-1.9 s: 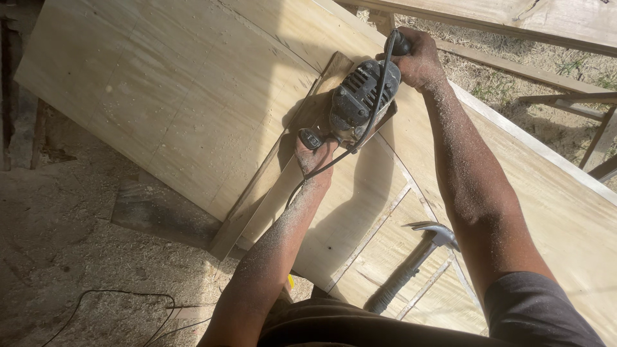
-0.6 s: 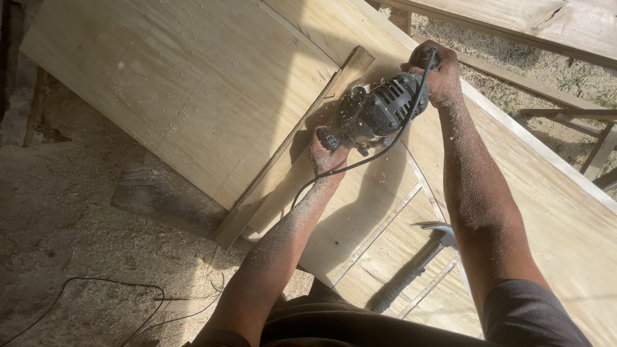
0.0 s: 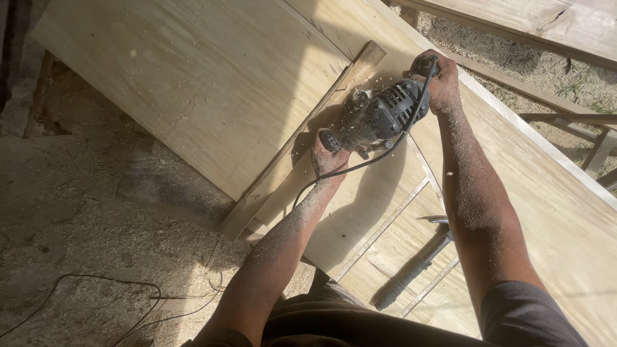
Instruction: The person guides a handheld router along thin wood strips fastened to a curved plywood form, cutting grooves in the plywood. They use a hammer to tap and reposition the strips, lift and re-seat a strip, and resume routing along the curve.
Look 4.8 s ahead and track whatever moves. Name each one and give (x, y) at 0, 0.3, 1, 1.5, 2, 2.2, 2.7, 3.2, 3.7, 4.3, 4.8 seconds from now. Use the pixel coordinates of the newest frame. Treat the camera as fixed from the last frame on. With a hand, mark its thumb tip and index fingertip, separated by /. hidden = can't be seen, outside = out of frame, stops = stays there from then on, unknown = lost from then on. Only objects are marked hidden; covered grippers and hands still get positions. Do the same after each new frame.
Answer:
dark gray electric router: (383, 113) (378, 118) (365, 136) (353, 149) (342, 162) (336, 167) (329, 176) (322, 182) (315, 191) (299, 208) (295, 212)
left hand: (355, 137)/(337, 134) (348, 148)/(332, 142) (337, 159)/(319, 148) (332, 168)/(310, 155) (320, 175)/(292, 158) (319, 181)/(298, 163) (306, 191)/(285, 176) (304, 198)/(288, 186) (295, 209)/(278, 194) (287, 221)/(262, 200) (282, 226)/(261, 205)
right hand: (411, 78)/(414, 67) (403, 86)/(408, 76) (383, 101)/(392, 95) (366, 115)/(376, 106) (349, 129)/(362, 122) (343, 135)/(357, 127) (334, 147)/(348, 137) (327, 155)/(340, 145) (319, 163)/(329, 155) (300, 183)/(311, 173) (295, 187)/(308, 176)

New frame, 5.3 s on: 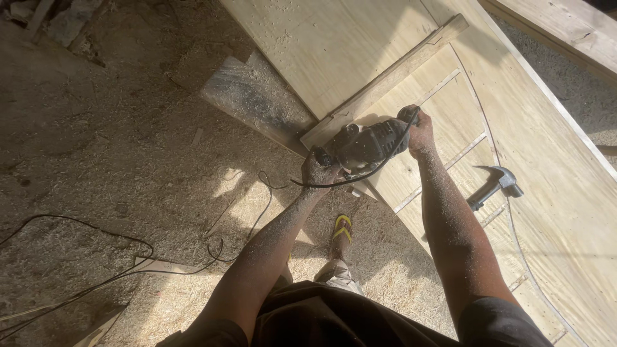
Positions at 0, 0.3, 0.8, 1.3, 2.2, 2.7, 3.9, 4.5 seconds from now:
dark gray electric router: (367, 145) (366, 146) (360, 149) (316, 173) (130, 286) (120, 297) (152, 80) (222, 7)
left hand: (345, 158)/(329, 150) (340, 158)/(326, 149) (336, 162)/(319, 149) (273, 182)/(271, 176) (128, 315)/(133, 312) (115, 326)/(122, 324) (131, 82)/(139, 93) (200, 35)/(200, 38)
right hand: (385, 112)/(395, 109) (384, 115)/(392, 109) (376, 120)/(384, 113) (337, 141)/(337, 135) (138, 253)/(150, 250) (122, 254)/(122, 252) (171, 66)/(185, 69) outside

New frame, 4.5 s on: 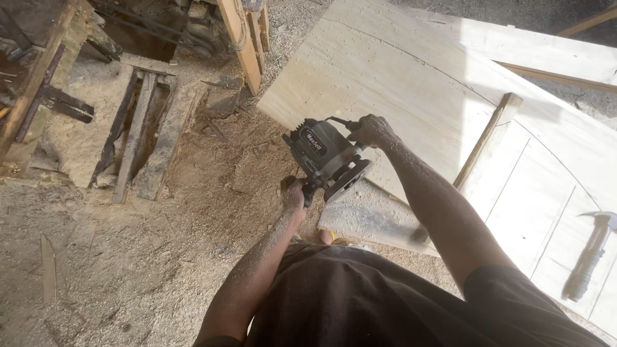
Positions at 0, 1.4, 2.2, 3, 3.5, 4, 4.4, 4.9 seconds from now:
dark gray electric router: (326, 154) (335, 94) (335, 94) (335, 94) (335, 94) (335, 94) hidden hidden
long wooden guide strip: (478, 154) (478, 154) (478, 154) (474, 166) (491, 193) (504, 207) (450, 217) (363, 277)
claw hammer with black grip: (591, 253) (591, 253) (591, 253) (591, 253) (591, 253) (586, 251) (524, 246) (427, 303)
left hand: (304, 176)/(302, 177) (373, 161)/(353, 164) (465, 253)/(441, 222) (452, 246)/(443, 237) (481, 269)/(480, 262) (502, 289)/(501, 278) (445, 290)/(436, 276) outside/(376, 331)
right hand: (344, 138)/(347, 132) (416, 141)/(434, 143) (470, 278)/(471, 274) (445, 233)/(442, 226) (537, 257)/(550, 254) (557, 255)/(562, 259) (501, 251)/(504, 248) (418, 306)/(416, 298)

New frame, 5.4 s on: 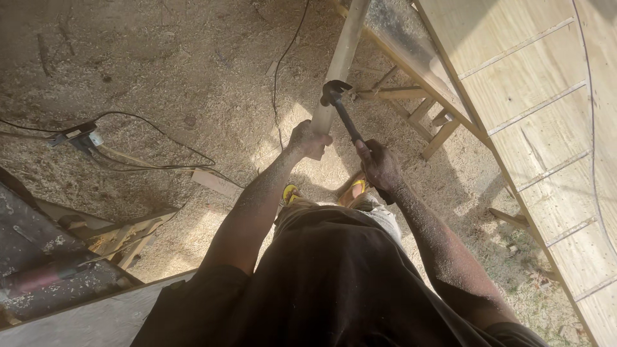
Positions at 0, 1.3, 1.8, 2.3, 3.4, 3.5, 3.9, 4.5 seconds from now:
long wooden guide strip: (340, 64) (350, 114) (347, 115) (349, 107) (411, 35) (424, 14) outside outside
claw hammer with black grip: (353, 132) (415, 109) (401, 76) (439, 29) (478, 62) (484, 61) (490, 59) (498, 40)
left hand: (337, 137)/(326, 127) (341, 187)/(323, 164) (342, 181)/(317, 160) (334, 181)/(310, 161) (359, 109)/(360, 84) (366, 87)/(366, 63) (398, 28)/(398, 2) (439, 29)/(433, 11)
right hand: (357, 138)/(361, 155) (414, 109)/(408, 132) (397, 68)/(394, 96) (436, 33)/(418, 47) (477, 60)/(460, 87) (482, 58)/(465, 85) (480, 67)/(466, 88) (483, 54)/(475, 73)

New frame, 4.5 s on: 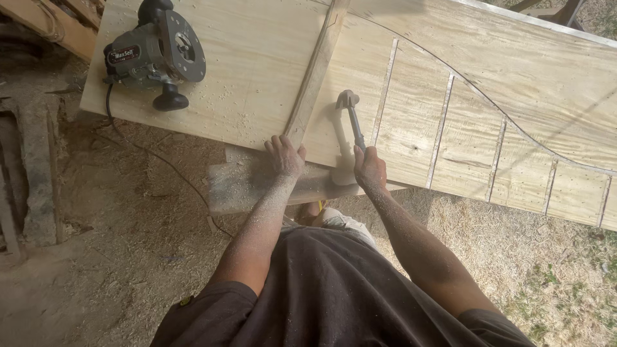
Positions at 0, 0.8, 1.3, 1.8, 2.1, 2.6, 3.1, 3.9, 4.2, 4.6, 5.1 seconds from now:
long wooden guide strip: (316, 69) (270, 77) (280, 98) (279, 105) (280, 107) (281, 110) (280, 113) (278, 122) stops
claw hammer with black grip: (357, 133) (320, 132) (328, 136) (328, 139) stops
left hand: (303, 143)/(283, 137) (276, 139)/(256, 136) (279, 152)/(260, 139) (280, 153)/(261, 139) (281, 149)/(261, 134) (280, 151)/(260, 131) stops
right hand: (355, 144)/(363, 156) (313, 144)/(324, 152) (319, 144)/(326, 155) (314, 149)/(327, 152) (313, 150)/(326, 153) (313, 151)/(327, 153) stops

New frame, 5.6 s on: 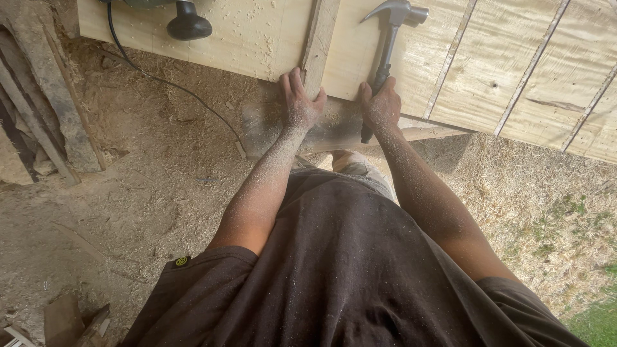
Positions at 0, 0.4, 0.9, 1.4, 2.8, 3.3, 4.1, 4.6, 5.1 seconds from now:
long wooden guide strip: (321, 40) (319, 37) (321, 38) (321, 37) (322, 11) (319, 25) stops
claw hammer with black grip: (384, 66) (383, 62) (384, 62) (386, 64) (359, 84) (381, 71) (381, 34) (375, 30) (373, 28)
left hand: (321, 86)/(297, 60) (320, 83)/(295, 57) (322, 84)/(297, 57) (322, 83)/(297, 57) (321, 84)/(296, 60) (338, 15)/outside (333, 45)/outside stops
right hand: (363, 82)/(380, 84) (362, 80)/(379, 82) (364, 81)/(380, 83) (369, 85)/(382, 84) (362, 99)/(369, 112) (382, 75)/(375, 99) (394, 30)/(370, 54) (387, 24)/(365, 50) (385, 22)/(365, 49)

